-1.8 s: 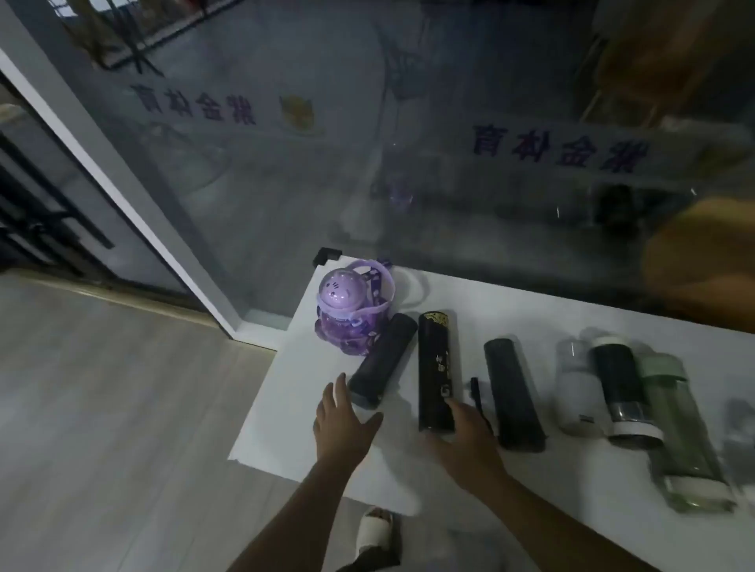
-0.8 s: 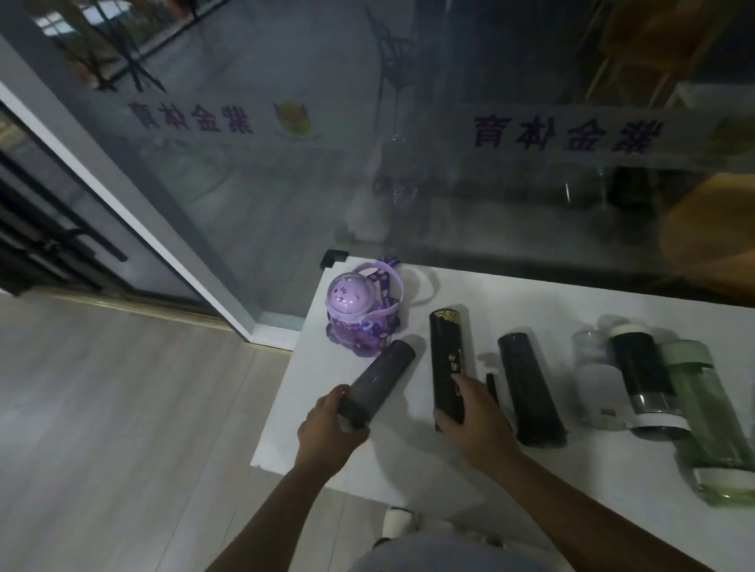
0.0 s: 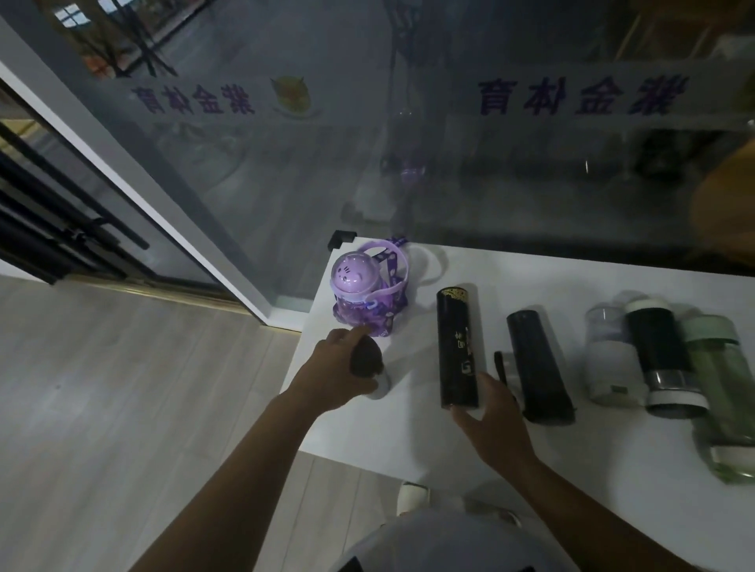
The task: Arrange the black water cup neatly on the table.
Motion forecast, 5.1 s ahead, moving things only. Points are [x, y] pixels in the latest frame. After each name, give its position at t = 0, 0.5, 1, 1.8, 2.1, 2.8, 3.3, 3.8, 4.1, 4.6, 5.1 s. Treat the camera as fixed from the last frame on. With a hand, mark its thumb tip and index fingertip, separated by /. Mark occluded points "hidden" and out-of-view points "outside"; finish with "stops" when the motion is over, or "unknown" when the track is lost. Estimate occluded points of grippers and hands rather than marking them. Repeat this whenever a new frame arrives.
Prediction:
black thermos with gold markings: [457, 347] [457, 343] [449, 312] [433, 315] stops
dark bottle with wrist strap: [540, 366] [540, 366] [540, 366] [540, 366] [540, 366] [550, 361] [529, 388] [486, 397] [487, 403] [470, 397] [470, 397]
left hand: [375, 384]/[373, 329] [359, 418]/[317, 369] [374, 442]/[352, 394] [399, 456]/[392, 411] [466, 463]/[462, 411] [590, 407]/[521, 379] [547, 438]/[515, 390] [502, 410]/[491, 359] [507, 411]/[488, 349] [693, 391]/[603, 354] [661, 389]/[592, 353]
right hand: [448, 406]/[465, 378] [436, 396]/[468, 378] [445, 329]/[463, 295] [422, 309]/[445, 265] [542, 376]/[571, 340] [681, 430]/[690, 388] [663, 423]/[658, 381] [648, 404]/[651, 371] [678, 418]/[673, 384] outside outside

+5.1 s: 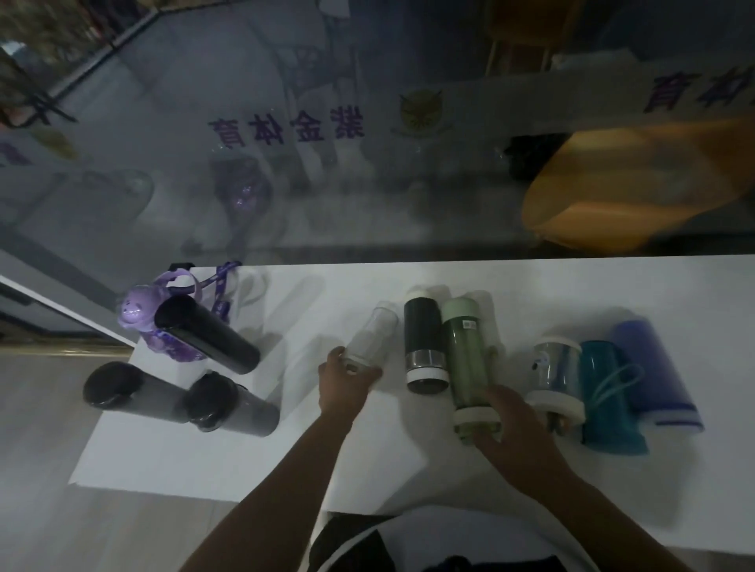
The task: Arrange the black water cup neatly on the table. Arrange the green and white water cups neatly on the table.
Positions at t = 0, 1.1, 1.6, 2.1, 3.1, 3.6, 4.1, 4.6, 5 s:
clear cup with white sleeve and lid: [370, 341] [290, 364] stops
black cup with white and silver bands: [425, 342] [425, 342] [420, 333] [389, 333] [360, 339] stops
green bottle: [468, 367] [468, 367] [468, 367] [468, 367] [468, 367] [468, 367] [465, 360] [467, 323] [441, 318]
left hand: [385, 369]/[349, 347] [349, 358]/[341, 317] [344, 465]/[324, 415] [331, 472]/[325, 419] [351, 468]/[358, 416] [470, 444]/[432, 395] [511, 427]/[451, 393] [486, 360]/[447, 306] [464, 306]/[460, 269]
right hand: [470, 427]/[476, 388] [437, 411]/[449, 373] [395, 372]/[437, 346] [372, 373]/[398, 329] [333, 344]/[347, 293] [531, 422]/[553, 403] [579, 442]/[593, 412] [574, 419]/[582, 386] [574, 430]/[583, 394]

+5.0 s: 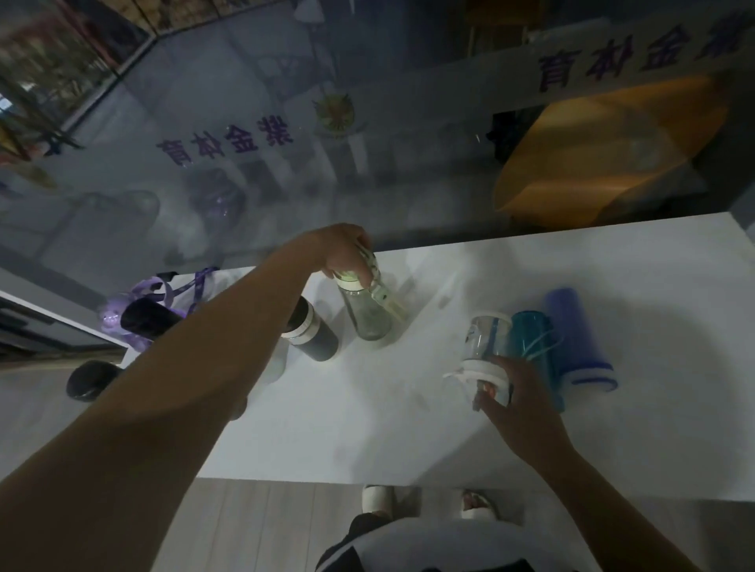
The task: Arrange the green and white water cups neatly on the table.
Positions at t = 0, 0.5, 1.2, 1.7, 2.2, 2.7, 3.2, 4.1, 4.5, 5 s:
green bottle: [366, 300] [345, 304] [337, 297] stops
clear kids' cup with white loop lid: [486, 353] [486, 353] [480, 344] [467, 342] [453, 346] [391, 333] stops
teal bottle: [537, 354] [537, 354] [537, 354] [537, 354] [537, 354] [537, 354] [537, 354] [537, 354] [522, 357] [494, 311]
violet-blue bottle: [578, 337] [578, 337] [578, 337] [578, 337] [578, 337] [578, 337] [578, 337] [574, 335] [569, 337] [563, 341]
left hand: [370, 286]/[371, 253] [337, 304]/[351, 263] [374, 457]/[358, 413] [365, 469]/[347, 424] [359, 458]/[346, 414] [351, 452]/[345, 404] [366, 435]/[370, 393] [570, 415]/[512, 356] [552, 401]/[507, 362] [507, 306]/[487, 281]
right hand: [478, 390]/[488, 358] [472, 396]/[482, 365] [458, 380]/[453, 367] [450, 385]/[443, 380] [427, 347]/[427, 352] [391, 309]/[393, 314] [402, 317]/[414, 314] [565, 371]/[592, 361] [576, 377]/[600, 358] [573, 384]/[600, 360]

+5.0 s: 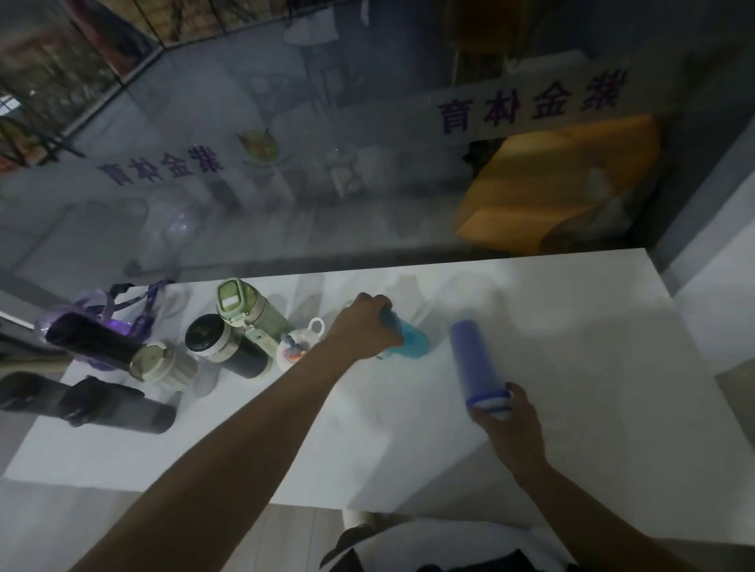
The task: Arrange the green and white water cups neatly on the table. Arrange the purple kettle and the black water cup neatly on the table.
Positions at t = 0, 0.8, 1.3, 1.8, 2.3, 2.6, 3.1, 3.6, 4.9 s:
teal bottle: [403, 336] [393, 325] [393, 323] [393, 323] [393, 323] [393, 323] [393, 323] [393, 323] hidden
violet-blue bottle: [479, 367] [479, 374] [486, 330] [472, 319] [467, 318] [475, 309] [475, 309] hidden hidden
left hand: [400, 334]/[389, 309] [390, 326]/[393, 290] [388, 337]/[378, 287] [389, 451]/[357, 400] [380, 450]/[347, 401] [353, 458]/[321, 408] [206, 512]/[172, 462] outside [71, 357]/[59, 333]
right hand: [469, 411]/[500, 388] [469, 422]/[503, 395] [477, 355]/[492, 307] [447, 329]/[456, 289] [440, 329]/[452, 279] [392, 367]/[400, 321] [207, 476]/[220, 426] outside [51, 335]/[71, 298]

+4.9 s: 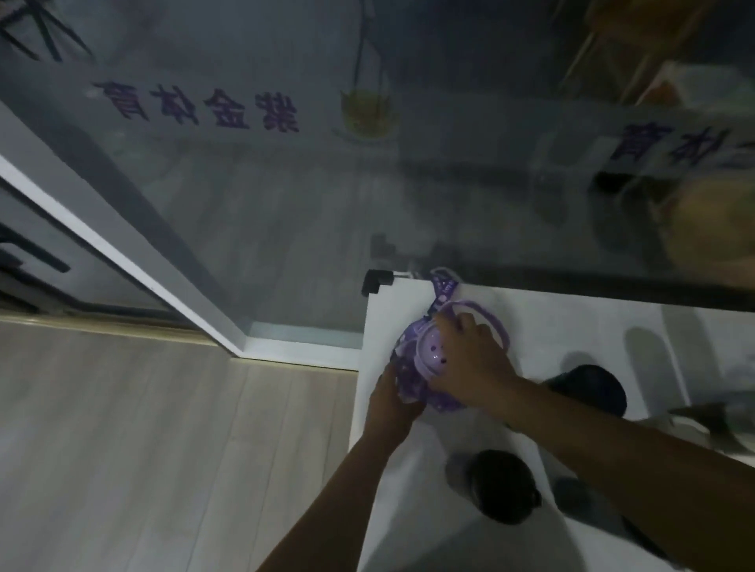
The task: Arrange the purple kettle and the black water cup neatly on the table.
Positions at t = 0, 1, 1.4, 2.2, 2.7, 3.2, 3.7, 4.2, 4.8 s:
purple kettle with strap: [432, 360] [398, 303] [408, 301] stops
smoky gray cup with black lid: [495, 484] [495, 484] [495, 484] [484, 480] [485, 481] [486, 478] [525, 444] [588, 333] [574, 327]
black thermos with gold markings: [580, 393] [580, 393] [580, 393] [511, 312] [489, 293] [496, 300] stops
left hand: [429, 398]/[418, 362] [387, 337]/[369, 311] [413, 412]/[413, 380] [480, 518]/[482, 450] [480, 509]/[484, 449] [485, 513]/[489, 446] [518, 472]/[527, 406] [594, 363]/[583, 314] [582, 356]/[553, 308]
right hand: [424, 368]/[440, 310] [394, 317]/[400, 257] [523, 358]/[525, 307] [525, 327]/[521, 289] [497, 301]/[495, 248] [497, 310]/[516, 244] [647, 435]/[658, 390] [706, 506]/[744, 473] outside

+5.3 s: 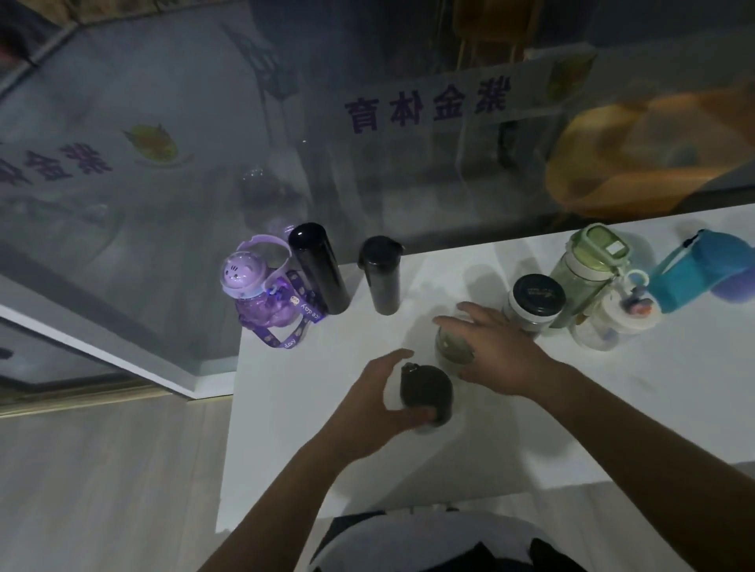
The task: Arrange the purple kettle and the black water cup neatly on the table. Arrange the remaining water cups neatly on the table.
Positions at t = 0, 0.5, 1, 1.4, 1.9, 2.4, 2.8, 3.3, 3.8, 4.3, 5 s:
dark bottle with wrist strap: [426, 395] [433, 398] [404, 351] [457, 248] [455, 264] [449, 259] [449, 259] [452, 254] [445, 251] stops
clear cup with white sleeve and lid: [455, 343] [460, 347] [464, 353] [479, 369] [487, 373] [517, 265] [505, 222] [501, 248] [498, 254] [504, 252] [504, 252]
left hand: [434, 410]/[414, 354] [431, 436]/[442, 372] [407, 372]/[407, 317] [456, 257]/[459, 220] [453, 270]/[460, 234] [401, 273]/[404, 218] [393, 270]/[393, 237] [454, 266]/[450, 229] [450, 259]/[445, 223] [501, 264]/[478, 216] [559, 326]/[545, 271]
right hand: [458, 368]/[437, 316] [456, 383]/[436, 333] [467, 385]/[444, 330] [486, 399]/[472, 338] [492, 391]/[488, 335] [521, 287]/[506, 224] [509, 228]/[500, 190] [504, 242]/[499, 227] [500, 260]/[497, 231] [553, 223]/[558, 199] [598, 261]/[587, 219]

